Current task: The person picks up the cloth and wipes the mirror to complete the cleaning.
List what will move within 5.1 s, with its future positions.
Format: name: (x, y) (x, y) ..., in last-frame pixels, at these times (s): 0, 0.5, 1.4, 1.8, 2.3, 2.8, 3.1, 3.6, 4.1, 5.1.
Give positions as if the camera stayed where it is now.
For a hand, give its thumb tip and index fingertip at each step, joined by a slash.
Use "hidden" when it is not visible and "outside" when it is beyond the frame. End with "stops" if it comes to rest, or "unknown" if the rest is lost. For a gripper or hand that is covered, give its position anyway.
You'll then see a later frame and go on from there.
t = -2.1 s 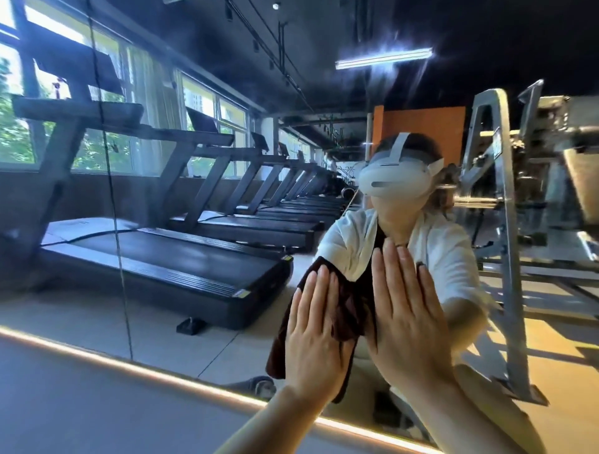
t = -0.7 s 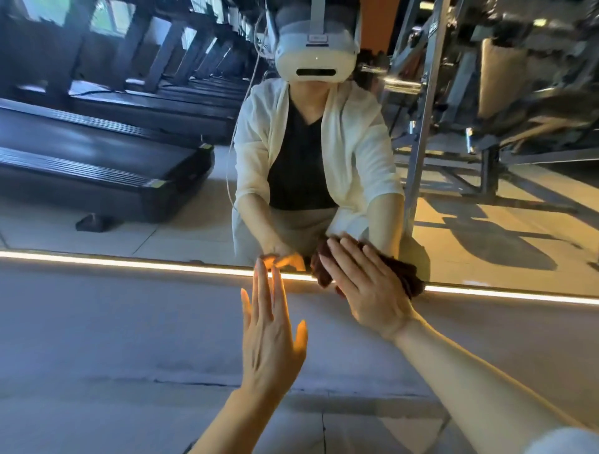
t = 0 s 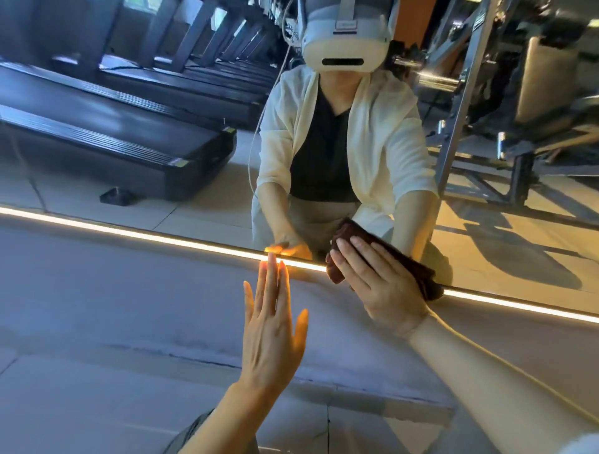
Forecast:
dark maroon cloth: (382, 268) (259, 226) (481, 104) (414, 263) (370, 183) (308, 62) (267, 194) (454, 228) (513, 143) outside
left hand: (303, 307)/(278, 259) (234, 264)/(207, 231) (375, 249)/(355, 200) (340, 277)/(344, 221) (271, 258)/(251, 203) (245, 244)/(214, 192) (243, 254)/(218, 207) (373, 282)/(386, 228) (410, 123)/(425, 52) outside
right hand: (357, 266)/(340, 244) (227, 232)/(202, 212) (460, 92)/(453, 38) (395, 264)/(365, 245) (345, 174)/(337, 135) (285, 44)/outside (235, 203)/(208, 172) (423, 226)/(393, 205) (477, 147)/(450, 111) outside

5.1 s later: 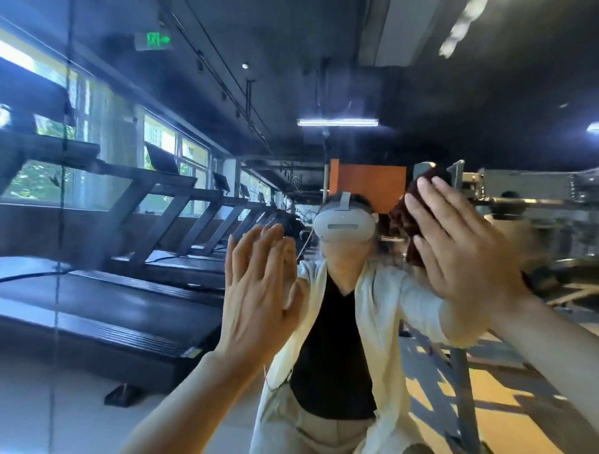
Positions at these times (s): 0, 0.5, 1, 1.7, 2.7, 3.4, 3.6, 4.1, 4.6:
dark maroon cloth: (445, 229) (263, 174) (499, 148) (466, 294) (549, 341) outside outside outside outside
left hand: (298, 277)/(287, 239) (246, 235)/(229, 194) (393, 239)/(384, 183) (408, 319)/(405, 256) (477, 369)/(471, 305) outside/(455, 433) outside outside outside
right hand: (421, 228)/(419, 192) (229, 180)/(228, 146) (488, 127)/(495, 94) (436, 295)/(423, 255) (527, 343)/(482, 306) outside/(459, 451) outside/(507, 425) outside outside

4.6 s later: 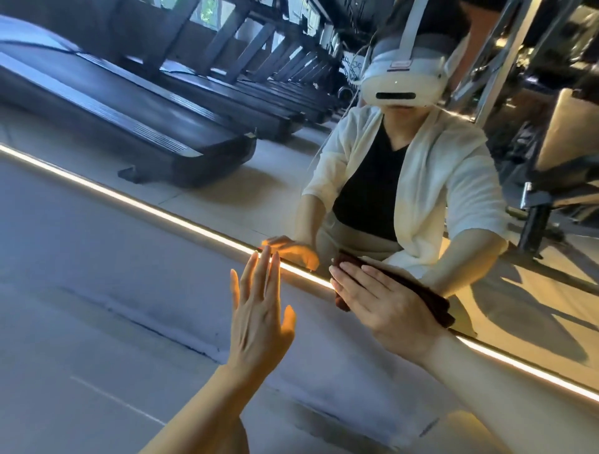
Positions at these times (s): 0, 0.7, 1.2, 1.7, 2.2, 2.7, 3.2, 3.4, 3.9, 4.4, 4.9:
dark maroon cloth: (388, 292) (375, 116) (330, 201) (274, 183) outside outside outside outside outside outside outside
left hand: (288, 310)/(274, 251) (252, 208)/(223, 161) (240, 223)/(234, 163) (210, 195)/(205, 146) (305, 65)/outside outside outside outside outside outside outside
right hand: (362, 286)/(339, 268) (350, 100)/(343, 61) (304, 198)/(284, 176) (243, 191)/(228, 162) outside outside outside unknown

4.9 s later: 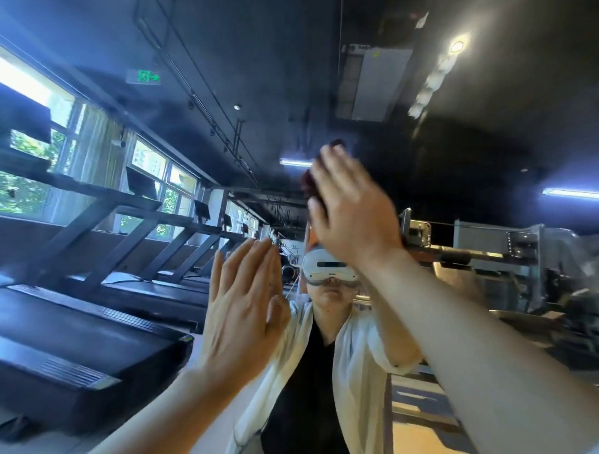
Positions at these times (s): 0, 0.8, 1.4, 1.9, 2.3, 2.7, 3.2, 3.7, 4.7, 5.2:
dark maroon cloth: (342, 192) (391, 328) outside outside outside (290, 402) outside (288, 319) (216, 345) (288, 172)
left hand: (274, 291)/(271, 248) (293, 444)/(300, 376) outside outside outside outside outside (158, 448)/(159, 390) (143, 354)/(150, 315) (229, 261)/(234, 228)
right hand: (316, 194)/(322, 161) (359, 316)/(355, 277) outside outside outside (273, 390)/(280, 351) outside (271, 312)/(272, 275) (186, 363)/(172, 332) (268, 173)/(271, 143)

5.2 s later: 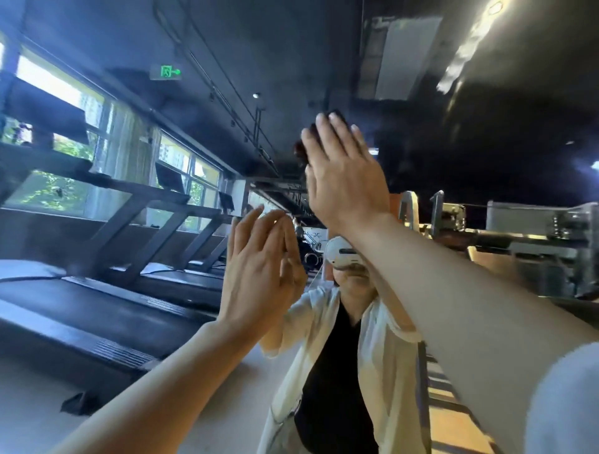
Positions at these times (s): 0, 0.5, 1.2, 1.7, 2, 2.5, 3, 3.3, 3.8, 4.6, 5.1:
dark maroon cloth: (335, 161) (498, 189) (433, 274) outside (550, 394) outside outside outside outside outside outside
left hand: (283, 253)/(284, 220) (334, 280)/(331, 238) (330, 379)/(325, 322) outside outside outside outside outside outside outside outside
right hand: (316, 163)/(317, 132) (492, 174)/(510, 138) (410, 271)/(416, 233) outside (517, 377)/(525, 332) outside outside outside outside outside outside

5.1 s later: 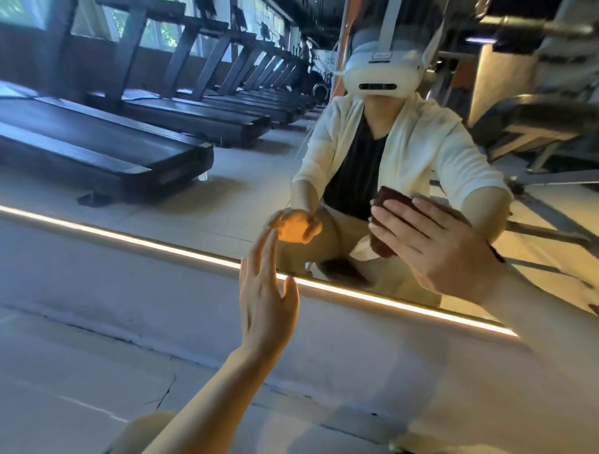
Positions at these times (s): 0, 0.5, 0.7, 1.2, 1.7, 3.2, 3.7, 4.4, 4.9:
dark maroon cloth: (426, 232) (389, 228) (454, 65) (434, 33) (370, 119) outside outside outside (534, 33)
left hand: (285, 274)/(272, 226) (295, 219)/(302, 154) (311, 177)/(315, 117) (315, 155)/(330, 97) (297, 74)/(291, 2) outside outside outside outside
right hand: (405, 231)/(379, 210) (363, 233)/(340, 202) (426, 75)/(439, 8) (398, 40)/outside (350, 125)/(344, 75) outside outside outside (495, 40)/outside

